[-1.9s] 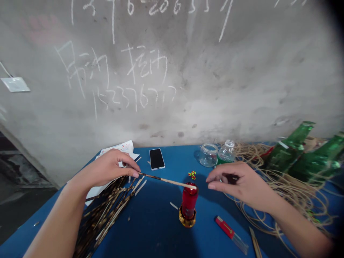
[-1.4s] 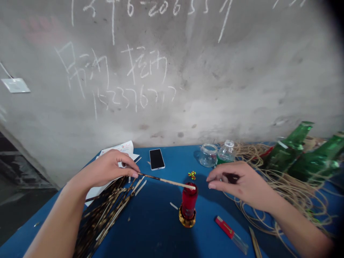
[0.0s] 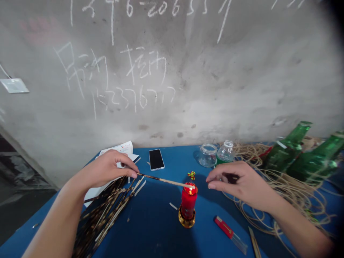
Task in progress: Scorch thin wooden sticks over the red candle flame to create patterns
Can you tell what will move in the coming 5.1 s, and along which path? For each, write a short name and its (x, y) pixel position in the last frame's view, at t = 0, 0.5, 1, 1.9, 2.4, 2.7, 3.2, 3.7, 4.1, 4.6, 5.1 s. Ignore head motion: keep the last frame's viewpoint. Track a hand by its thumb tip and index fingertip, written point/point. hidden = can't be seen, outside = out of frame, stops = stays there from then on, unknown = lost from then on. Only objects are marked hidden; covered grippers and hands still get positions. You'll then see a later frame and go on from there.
right hand: (206, 183)/(207, 185) (205, 183)/(207, 185) (206, 183)/(208, 185) (218, 172)/(228, 194) (218, 170)/(228, 192) (218, 170)/(229, 193) (217, 170)/(228, 193) (219, 170)/(230, 193) stops

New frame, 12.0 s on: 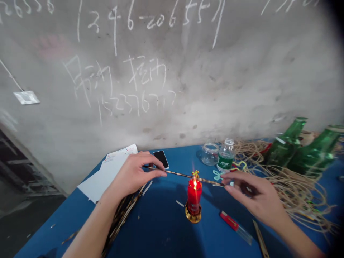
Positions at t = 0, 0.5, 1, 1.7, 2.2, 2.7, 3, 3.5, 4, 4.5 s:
thin partly scorched wooden stick: (186, 176) (199, 172) (213, 180) (215, 191) (213, 189) (214, 189) (212, 188) (210, 186) (207, 186) (206, 185)
left hand: (167, 171)/(165, 171) (169, 175)/(168, 172) (178, 179)/(177, 177) (177, 178)/(177, 176) (178, 176)/(177, 174) (178, 178)/(178, 175) (177, 178)/(176, 175) (174, 177)/(175, 175) (173, 177)/(173, 175) (172, 177)/(172, 175)
right hand: (226, 184)/(221, 179) (238, 177)/(236, 174) (242, 180)/(238, 176) (239, 209)/(237, 209) (238, 207)/(238, 209) (239, 207)/(238, 209) (240, 206)/(238, 209) (240, 205)/(238, 207) (238, 203)/(237, 206) (243, 204)/(237, 206)

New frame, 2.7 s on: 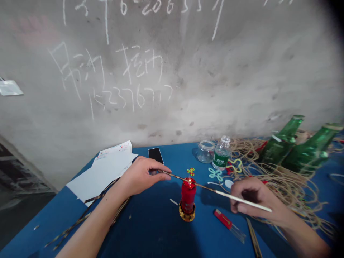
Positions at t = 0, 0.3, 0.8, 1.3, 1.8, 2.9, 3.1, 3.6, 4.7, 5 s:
thin partly scorched wooden stick: (209, 188) (206, 187) (204, 185) (202, 185) (201, 184) (199, 177) (202, 177) (207, 179) (212, 179) (213, 180)
left hand: (171, 177)/(171, 174) (170, 177)/(170, 174) (167, 176)/(168, 174) (166, 176)/(166, 174) (165, 175)/(165, 174) (163, 178)/(166, 172) (152, 184)/(160, 172) (167, 202)/(172, 200) (165, 195)/(170, 190) (172, 186)/(178, 184)
right hand: (234, 207)/(232, 208) (234, 207)/(232, 209) (235, 205)/(232, 207) (233, 203)/(231, 206) (238, 204)/(232, 206) (238, 174)/(238, 192) (241, 173)/(242, 193) (245, 167)/(250, 187) (247, 163)/(256, 183) (250, 162)/(256, 185)

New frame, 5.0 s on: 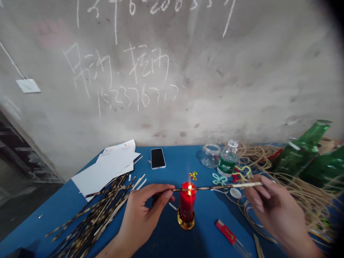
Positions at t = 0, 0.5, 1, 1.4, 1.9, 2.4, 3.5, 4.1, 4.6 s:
thin partly scorched wooden stick: (215, 188) (222, 195) (213, 192) (201, 190) (194, 187) (191, 188) (182, 185) (180, 185) (179, 184)
left hand: (170, 189)/(176, 188) (168, 202)/(172, 202) (159, 199)/(164, 199) (154, 190)/(155, 187) (150, 181)/(149, 179) (147, 177)/(148, 181) (138, 174)/(137, 174) (137, 173)/(136, 173) (137, 171)/(136, 171)
right hand: (260, 171)/(267, 198) (261, 182)/(263, 204) (246, 183)/(239, 194) (235, 186)/(231, 191) (237, 186)/(232, 209) (233, 189)/(228, 214) (219, 194)/(218, 190) (220, 198)/(216, 191) (219, 198)/(217, 193)

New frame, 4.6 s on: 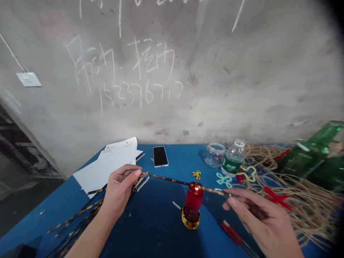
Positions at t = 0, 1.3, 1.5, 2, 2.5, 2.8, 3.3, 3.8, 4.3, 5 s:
thin partly scorched wooden stick: (185, 183) (182, 182) (182, 182) (182, 181) (180, 180) (179, 180) (178, 179) (177, 178) (175, 177) (173, 176)
left hand: (142, 169)/(140, 169) (141, 165)/(140, 164) (141, 164)/(141, 163) (140, 164)/(139, 162) (140, 164)/(139, 161) (139, 163)/(139, 161) (139, 162)/(138, 160) (138, 163)/(136, 157) (137, 162)/(135, 156) (136, 161)/(134, 155)
right hand: (227, 198)/(224, 193) (227, 200)/(222, 198) (226, 202)/(221, 198) (232, 199)/(222, 194) (233, 202)/(222, 192) (232, 204)/(220, 192) (231, 208)/(217, 192) (232, 208)/(218, 191) (231, 216)/(216, 192) (232, 225)/(215, 193)

